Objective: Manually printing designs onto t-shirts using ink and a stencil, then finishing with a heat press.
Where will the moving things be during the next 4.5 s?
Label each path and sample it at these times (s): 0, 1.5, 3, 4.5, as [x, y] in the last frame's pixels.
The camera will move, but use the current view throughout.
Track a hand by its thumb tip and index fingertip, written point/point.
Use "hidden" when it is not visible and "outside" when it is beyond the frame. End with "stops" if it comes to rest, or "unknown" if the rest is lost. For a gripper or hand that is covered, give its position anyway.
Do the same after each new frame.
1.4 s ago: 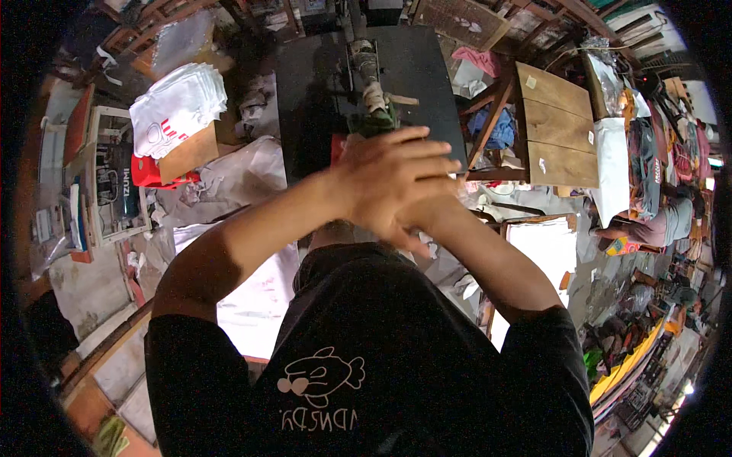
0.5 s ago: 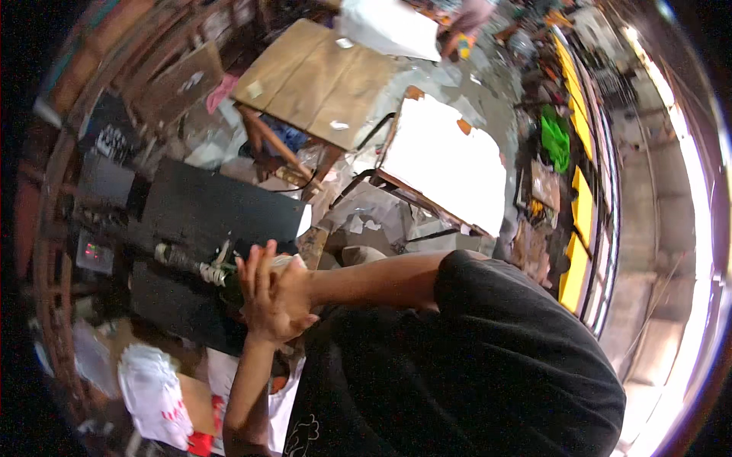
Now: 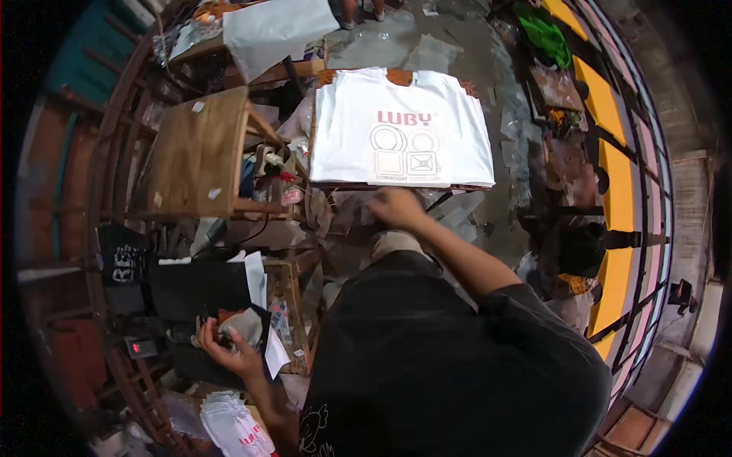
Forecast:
translucent transfer sheet: [406, 146] [403, 145] [362, 139] [276, 91]
left hand: [232, 327]/[212, 319] [436, 177]/[429, 178] [338, 115]/[333, 122] [245, 45]/[249, 46]
right hand: [370, 205]/[377, 201] [463, 175]/[471, 180] [465, 185]/[475, 188] [467, 179]/[474, 179]

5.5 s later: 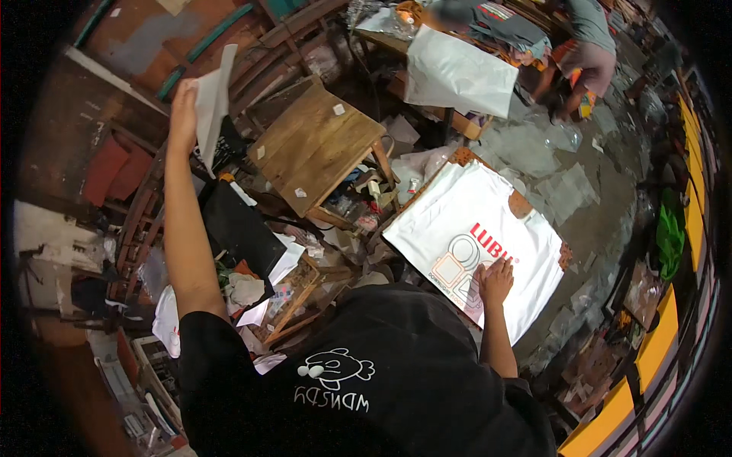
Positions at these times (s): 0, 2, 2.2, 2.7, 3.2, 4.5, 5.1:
translucent transfer sheet: [214, 105] [308, 151] stops
left hand: [192, 86]/[199, 85] [340, 322]/[339, 326] [322, 344]/[322, 345] [277, 350]/[282, 348] [219, 292]/[216, 283] [271, 296]/[249, 278] [264, 291]/[250, 281]
right hand: [482, 267]/[506, 258] [450, 315]/[475, 300] [446, 314]/[470, 300] [351, 341]/[356, 329] [265, 314]/[265, 304] [252, 304]/[262, 286] [244, 307]/[253, 288]

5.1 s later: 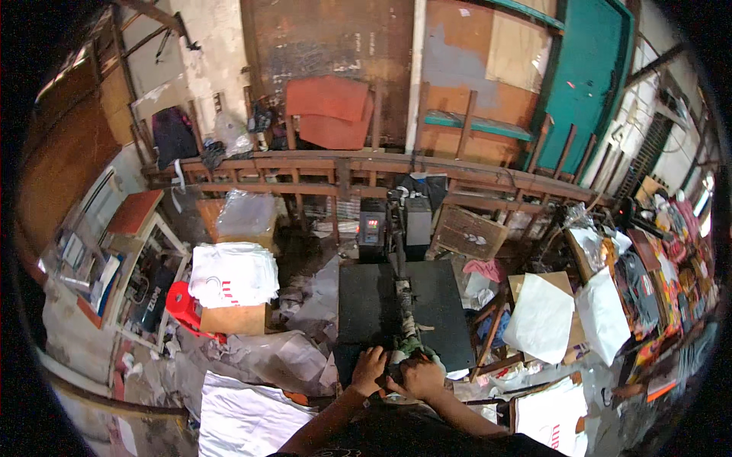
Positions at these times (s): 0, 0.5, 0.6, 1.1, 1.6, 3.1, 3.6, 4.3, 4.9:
black heat press lid with cloth-wrapped lever: [403, 314] [403, 313] [403, 312] [402, 309] [402, 316] [417, 300] [420, 295] [410, 299] [410, 299]
orange rubber pad: hidden hidden hidden hidden hidden [430, 310] [429, 298] [386, 274] [370, 428]
left hand: [386, 370]/[384, 352] [390, 376]/[384, 353] [388, 377]/[381, 352] [384, 361]/[378, 354] [386, 372]/[384, 361] [435, 315]/[420, 301] [426, 307]/[421, 291] [386, 245]/[387, 220] [314, 425]/[310, 423]
right hand: [391, 380]/[411, 372] [389, 379]/[411, 378] [387, 379]/[410, 377] [392, 384]/[409, 380] [398, 394]/[413, 394] [442, 153]/[445, 126] [560, 324]/[543, 306] [413, 405]/[399, 402] [379, 421]/[377, 419]

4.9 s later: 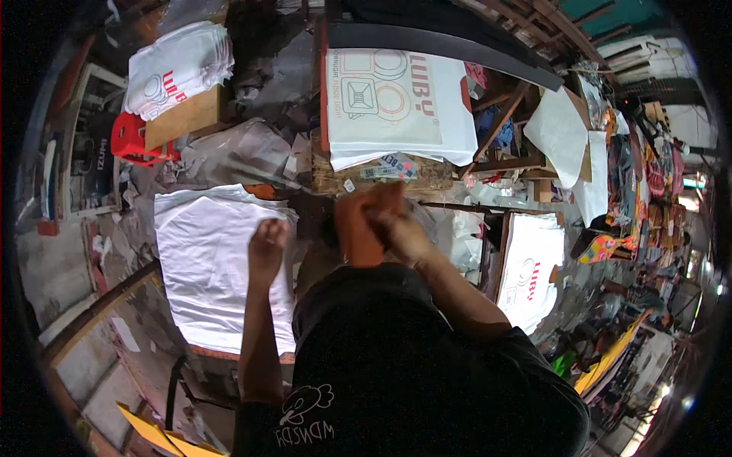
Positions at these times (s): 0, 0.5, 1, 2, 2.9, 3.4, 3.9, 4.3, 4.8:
orange rubber pad: [366, 223] [376, 134] [408, 111] [369, 64] [354, 51] [353, 128] [343, 84] [393, 134] [470, 175]
left hand: [289, 226]/[284, 225] [272, 206]/[252, 188] stops
right hand: [376, 212]/[370, 209] [386, 145]/[378, 133] [404, 126]/[400, 108] [368, 64]/[371, 57] [351, 70]/[346, 58] [365, 147]/[350, 124] [343, 104]/[333, 82] [406, 149]/[408, 128] [482, 178]/[482, 171]

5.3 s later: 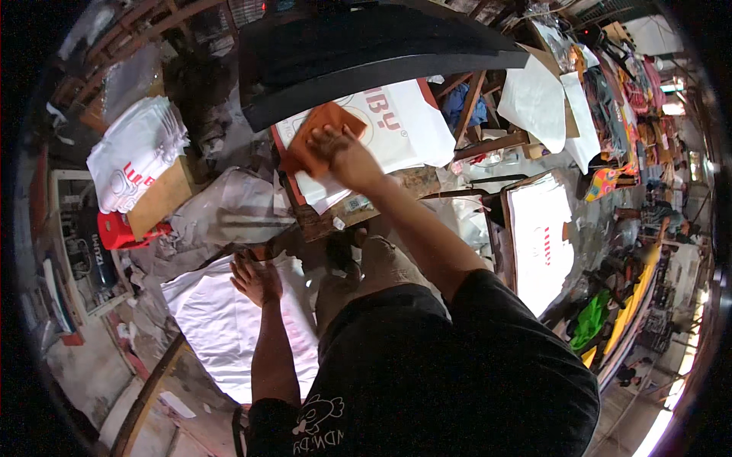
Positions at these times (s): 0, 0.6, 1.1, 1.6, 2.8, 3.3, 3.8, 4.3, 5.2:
orange rubber pad: [323, 137] [527, 193] [525, 99] stops
white LUBY t-shirt with transfer film: [366, 131] [366, 131] [355, 137] [412, 153] [575, 290] [608, 260] [542, 251] [542, 251] [538, 241]
left hand: [269, 259]/[243, 249] [304, 222]/[289, 213] [313, 218]/[312, 221] [373, 248]/[375, 251] [606, 173]/[595, 180] [615, 173]/[605, 178] [502, 187]/[493, 186] [495, 184]/[486, 181] [463, 192]/[455, 188]
right hand: [343, 158]/[327, 140] [550, 193]/[538, 187] [504, 131]/[515, 119] [407, 238]/[387, 252] [580, 354]/[577, 348] [600, 336]/[596, 332] [515, 319]/[510, 319] [515, 325]/[510, 326] [523, 323]/[520, 327]

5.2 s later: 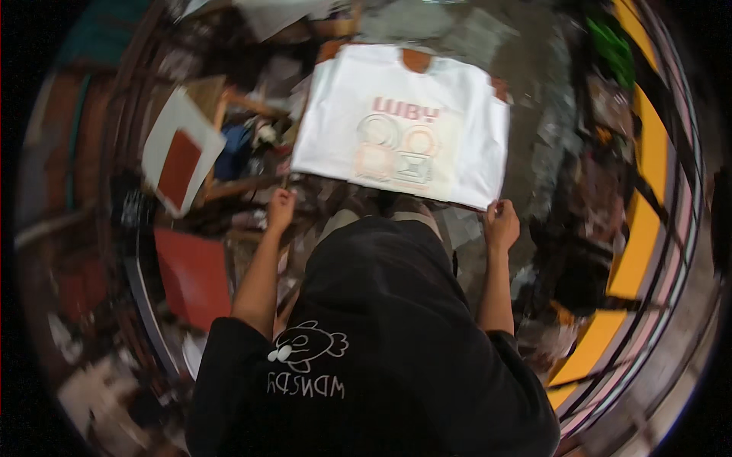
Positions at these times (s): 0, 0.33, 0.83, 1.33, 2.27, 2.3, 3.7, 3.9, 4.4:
white t-shirt with faint red lettering: [310, 374] [310, 374] [310, 374] [310, 374] [341, 377] [337, 376] [331, 386] [332, 378] [317, 441]
left hand: [296, 193]/[290, 199] [332, 292]/[331, 296] [354, 336]/[354, 334] [368, 344]/[371, 338] [306, 356]/[310, 347] [305, 354]/[309, 345] [374, 398]/[362, 390] [376, 388]/[368, 382] outside
right hand: [492, 201]/[496, 207] [392, 207]/[395, 204] [341, 281]/[339, 278] [300, 328]/[288, 318] [313, 343]/[304, 348] [312, 343]/[304, 347] [290, 381]/[292, 377] [281, 373]/[283, 367] [253, 454]/[253, 448]

